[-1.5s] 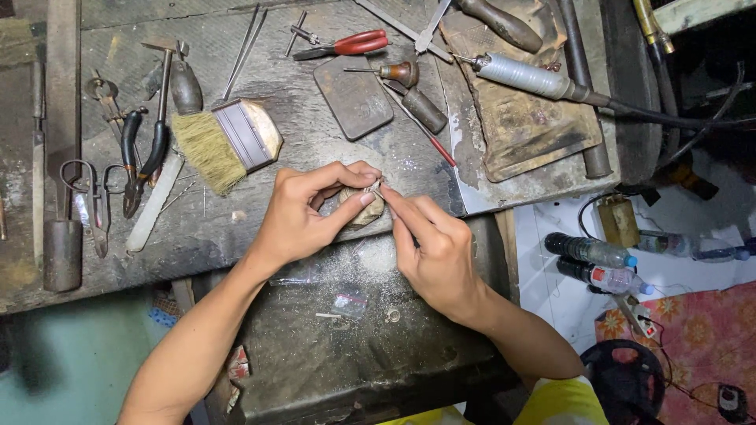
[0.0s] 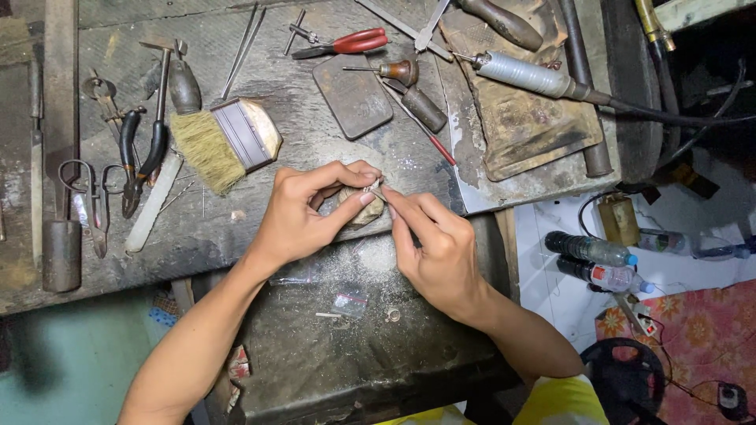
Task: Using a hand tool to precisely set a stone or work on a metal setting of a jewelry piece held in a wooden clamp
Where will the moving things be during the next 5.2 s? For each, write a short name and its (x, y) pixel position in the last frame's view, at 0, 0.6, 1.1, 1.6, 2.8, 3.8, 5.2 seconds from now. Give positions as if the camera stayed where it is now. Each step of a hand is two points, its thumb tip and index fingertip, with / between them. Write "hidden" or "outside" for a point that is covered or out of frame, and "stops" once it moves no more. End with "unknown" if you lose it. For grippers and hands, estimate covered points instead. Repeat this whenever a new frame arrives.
right hand: (400, 207)/(382, 194) (406, 124)/(387, 111) (409, 151)/(387, 130) (403, 202)/(381, 186) (404, 200)/(383, 185) (417, 213)/(399, 206) (403, 205)/(382, 190)

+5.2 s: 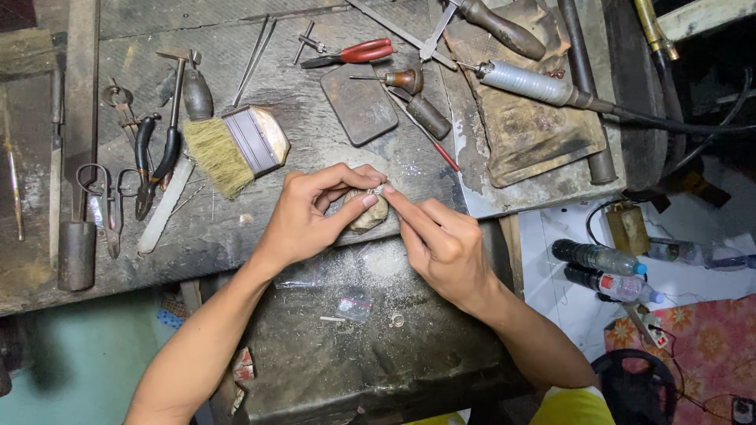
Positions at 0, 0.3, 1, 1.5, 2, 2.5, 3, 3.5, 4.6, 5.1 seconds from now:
small silver ring: (377, 190) (375, 190) (374, 191) (372, 192) (371, 192) (375, 187) (373, 185) (370, 185) (369, 185) (352, 163)
thin needle tool with reddish end: hidden hidden hidden hidden hidden hidden (488, 201) (487, 199) (414, 194) (414, 194)
left hand: (373, 198)/(378, 188) (375, 199)/(378, 188) (373, 199)/(375, 190) (373, 198)/(375, 193) (372, 193)/(374, 184) (372, 193)/(377, 180) (366, 191)/(376, 176) (364, 190)/(374, 176) (363, 191)/(372, 177) (351, 171)/(356, 147)
right hand: (407, 210)/(386, 195) (405, 211)/(382, 197) (403, 212)/(381, 196) (403, 213)/(380, 199) (396, 204)/(378, 193) (415, 193)/(403, 184) (429, 193)/(408, 191) (421, 201)/(401, 198) (412, 147)/(422, 142) (425, 124)/(428, 101)

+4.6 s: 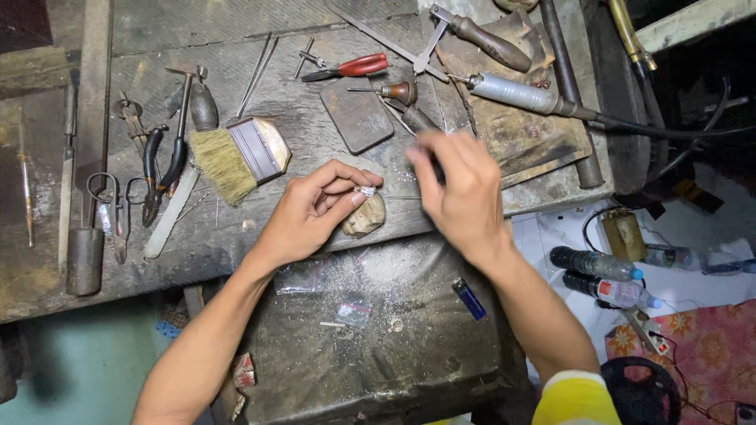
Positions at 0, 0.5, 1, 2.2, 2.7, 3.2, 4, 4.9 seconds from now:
small silver ring: (366, 190) (350, 170) (354, 175) (364, 193) stops
dark-handled setting tool: (417, 119) (412, 118) (426, 171) (402, 204) (402, 203) (396, 208) stops
left hand: (361, 196)/(370, 182) (350, 178)/(353, 155) (354, 188)/(358, 155) (356, 195)/(365, 191) (359, 196)/(364, 194) (359, 197)/(362, 198) stops
right hand: (407, 154)/(416, 149) (419, 133)/(421, 111) (432, 179)/(417, 151) (392, 203)/(376, 188) (391, 205)/(376, 190) (385, 202)/(382, 201) stops

